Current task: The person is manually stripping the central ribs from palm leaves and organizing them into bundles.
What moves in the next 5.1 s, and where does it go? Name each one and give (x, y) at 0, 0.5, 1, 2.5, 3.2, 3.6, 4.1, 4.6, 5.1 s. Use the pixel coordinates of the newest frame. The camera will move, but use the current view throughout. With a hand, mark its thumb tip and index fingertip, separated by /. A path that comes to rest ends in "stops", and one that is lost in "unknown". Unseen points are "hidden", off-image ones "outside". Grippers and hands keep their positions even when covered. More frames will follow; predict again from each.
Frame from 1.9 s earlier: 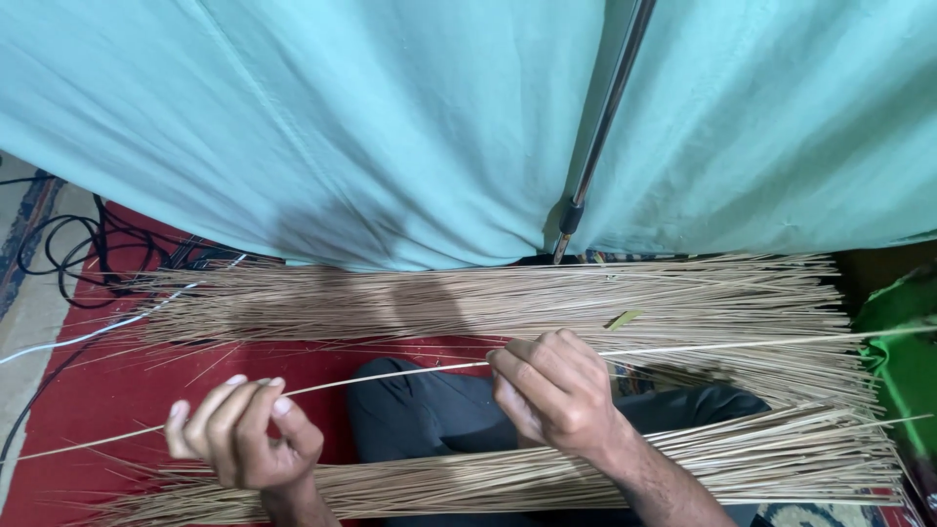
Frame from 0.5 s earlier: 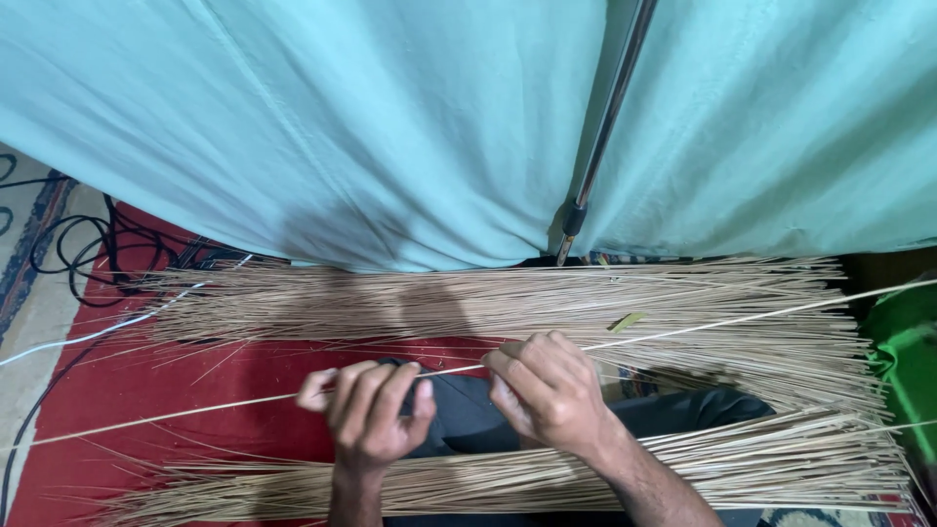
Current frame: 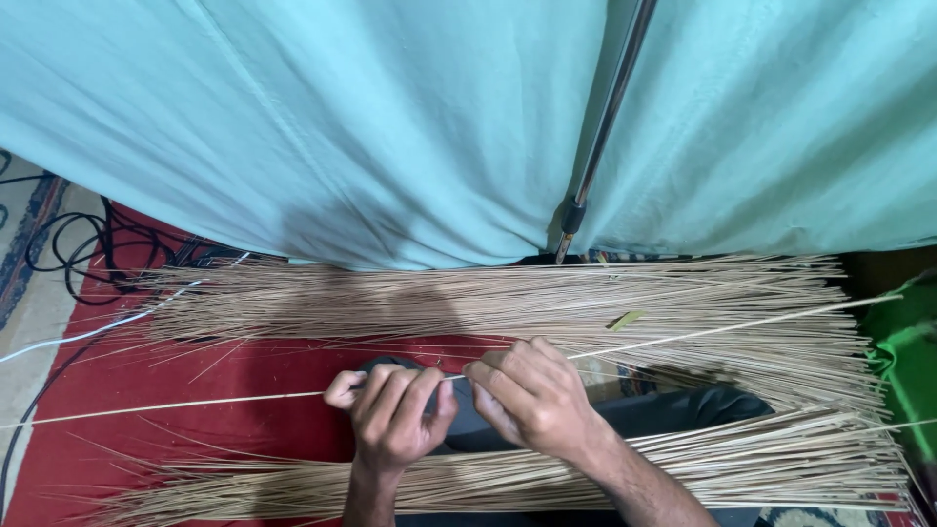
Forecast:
thin palm rib: (451, 378) (439, 362) (419, 376) (342, 383) (314, 392) (351, 374) (379, 370) (440, 365) (516, 395)
left hand: (445, 373)/(442, 373) (398, 368)/(392, 362) (463, 366)/(463, 362) (429, 361)/(430, 361) (458, 359)/(456, 357) (425, 361)/(416, 354) (437, 358)/(433, 356) (413, 370)/(413, 365) (360, 417)/(360, 409)
right hand: (477, 377)/(471, 369) (509, 353)/(504, 348) (477, 375)/(471, 361) (534, 346)/(534, 342) (527, 360)/(521, 348) (618, 323)/(614, 317) (599, 339)/(595, 327) (643, 358)/(636, 344) (720, 413)/(716, 401)

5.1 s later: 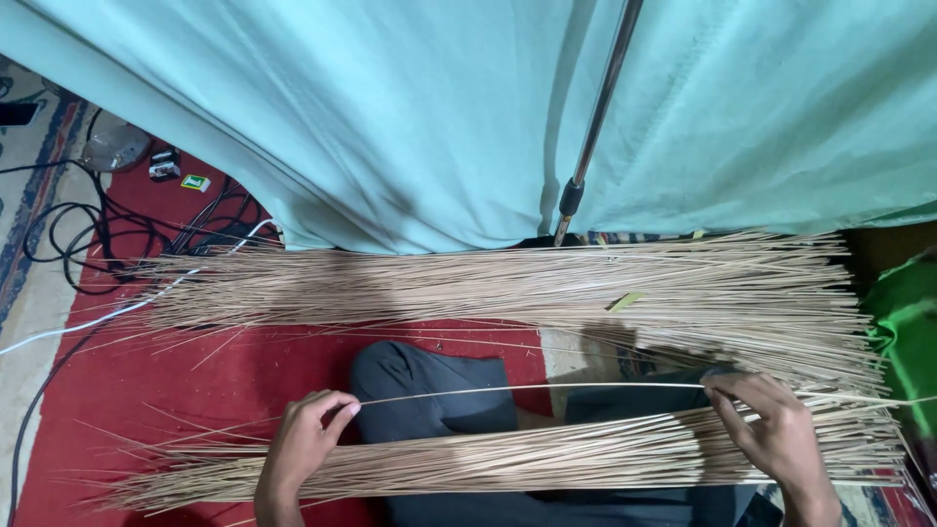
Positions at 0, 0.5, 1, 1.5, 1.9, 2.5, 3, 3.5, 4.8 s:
thin palm rib: (512, 386) (528, 388) (529, 392) (530, 412) (530, 417) (530, 419) (530, 418) (530, 418) (542, 398)
left hand: (356, 412)/(357, 404) (325, 420)/(327, 412) (318, 422)/(316, 412) (321, 430)/(321, 423) (326, 435)/(325, 430) (329, 435)/(328, 429) (332, 436)/(331, 431) (331, 438)/(333, 434) (539, 379)/(532, 383)
right hand: (714, 400)/(710, 388) (735, 406)/(731, 391) (742, 410)/(736, 397) (726, 419)/(716, 408) (723, 425)/(712, 411) (718, 428)/(711, 413) (714, 427)/(710, 415) (710, 431)/(707, 417) (576, 349)/(575, 347)

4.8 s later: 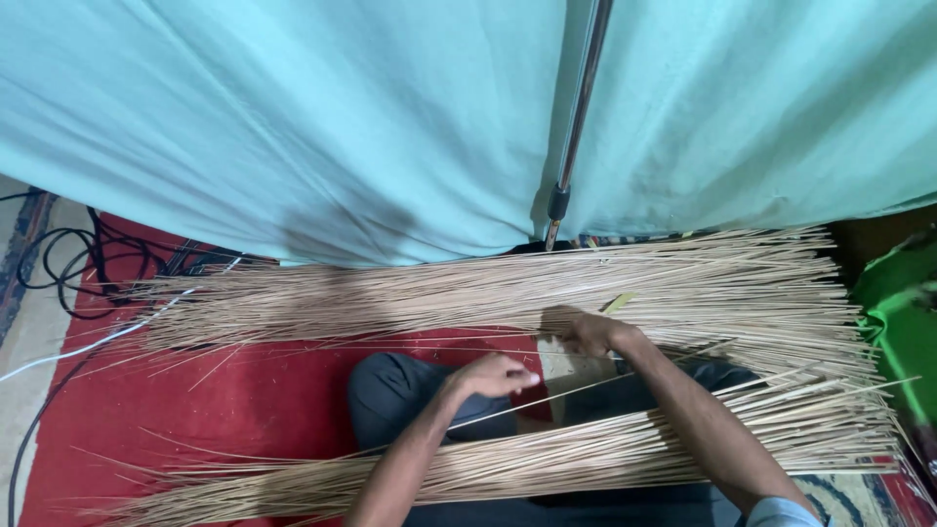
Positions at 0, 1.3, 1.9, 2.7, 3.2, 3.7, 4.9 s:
slim bundle of palm ribs: (498, 467) (498, 467) (503, 465) (509, 447) (510, 455) (447, 458) (447, 458)
left hand: (531, 383)/(525, 388) (518, 423)/(524, 422) (523, 503)/(551, 422) (519, 479)/(529, 415) (517, 493)/(539, 416) (483, 292)/(484, 278) (474, 332)/(478, 324)
right hand: (568, 353)/(566, 351) (633, 402)/(629, 387) (646, 502)/(596, 419) (629, 483)/(597, 409) (617, 498)/(590, 415) (568, 318)/(565, 294) (566, 319)/(560, 305)

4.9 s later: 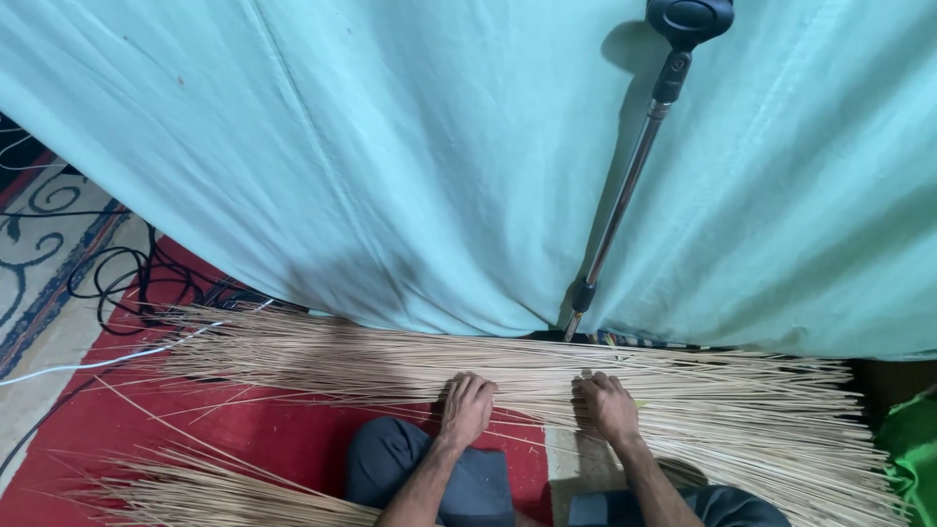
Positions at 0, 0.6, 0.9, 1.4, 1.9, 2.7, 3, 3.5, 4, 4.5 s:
left hand: (490, 395)/(495, 387) (476, 387)/(479, 378) (476, 383)/(479, 379) (473, 384)/(480, 372) (470, 378)/(479, 370) (489, 387)/(488, 383) (489, 385)/(499, 375) (488, 386)/(499, 378) (483, 386)/(490, 382) (495, 388)/(500, 381)
right hand: (583, 396)/(579, 381) (590, 395)/(581, 376) (586, 391)/(584, 377) (577, 391)/(573, 376) (583, 380)/(573, 377) (582, 392)/(578, 388) (590, 388)/(580, 378) (580, 393)/(569, 385) (571, 412)/(566, 394) (583, 387)/(576, 383)

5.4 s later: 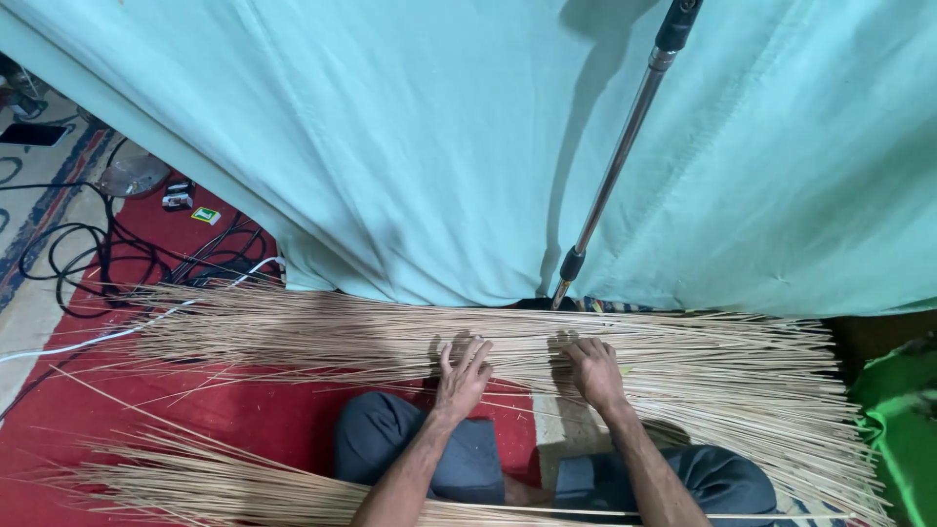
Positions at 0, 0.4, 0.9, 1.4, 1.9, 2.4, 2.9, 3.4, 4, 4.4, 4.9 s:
thin palm rib: hidden hidden (507, 339) (550, 344) (565, 376) (581, 392) (594, 390) (590, 380) (573, 371) (536, 370) (540, 388)
left hand: (486, 369)/(487, 367) (481, 363)/(485, 359) (471, 345)/(477, 340) (430, 343)/(442, 333) (322, 364)/(329, 354) (291, 378)/(302, 368) (299, 387)/(313, 379) (408, 390)/(415, 381) (413, 380)/(412, 375) (357, 373)/(358, 369) (482, 392)/(482, 380)
right hand: (572, 357)/(565, 354) (555, 370)/(549, 359) (557, 357)/(547, 350) (590, 356)/(583, 352) (652, 390)/(649, 375) (608, 406)/(607, 389) (505, 404)/(497, 380) (476, 396)/(472, 377) (529, 383)/(528, 369) (586, 380)/(584, 366) (551, 396)/(547, 383)

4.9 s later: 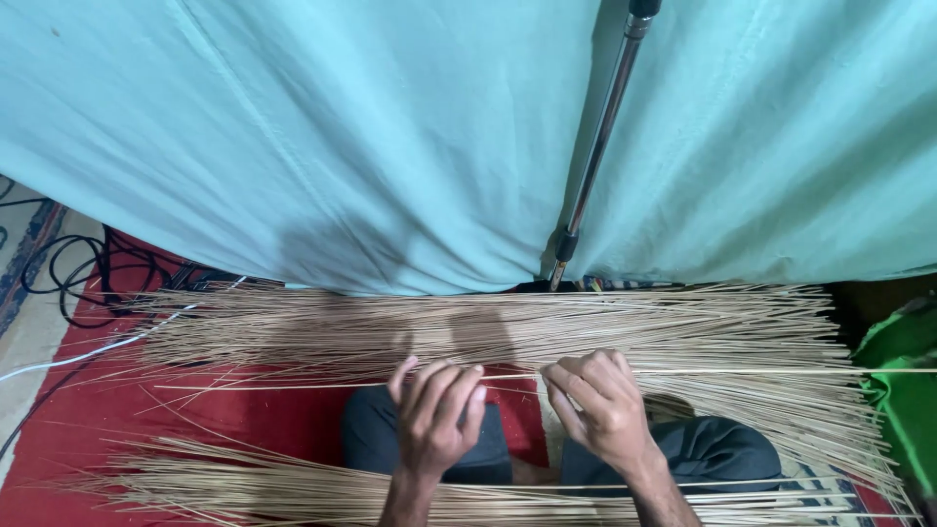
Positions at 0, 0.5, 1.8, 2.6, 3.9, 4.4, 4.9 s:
thin palm rib: (539, 376) (532, 382) (495, 383) (427, 378) (388, 385) (370, 397) (353, 400)
left hand: (480, 383)/(479, 371) (520, 384)/(521, 375) (536, 388)/(538, 377) (450, 373)/(451, 371) (512, 374)/(513, 371) (515, 382)/(513, 369) (544, 379)/(546, 372)
right hand: (550, 384)/(545, 371) (539, 394)/(534, 378) (549, 394)/(544, 379) (583, 384)/(579, 366) (583, 389)/(576, 369) (594, 381)/(589, 367) (562, 393)/(559, 376)

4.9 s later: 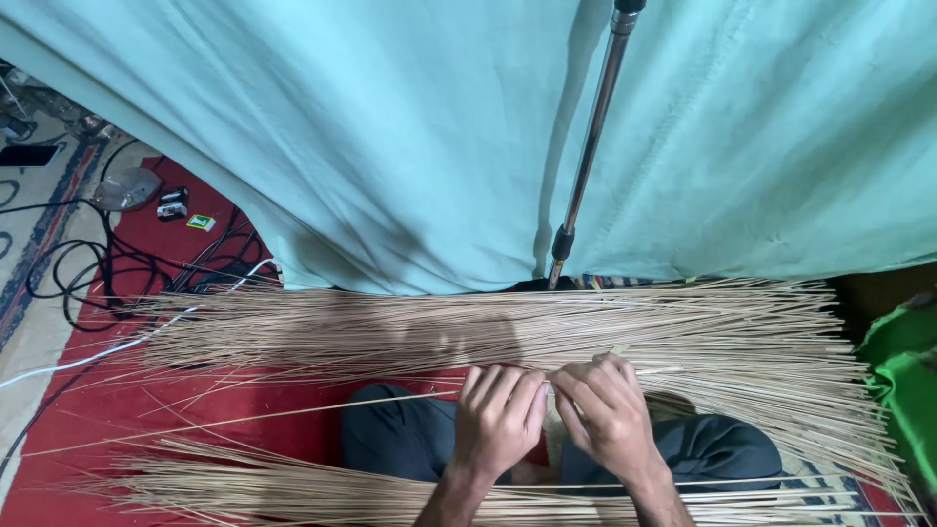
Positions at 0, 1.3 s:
thin palm rib: (351, 403) (324, 405)

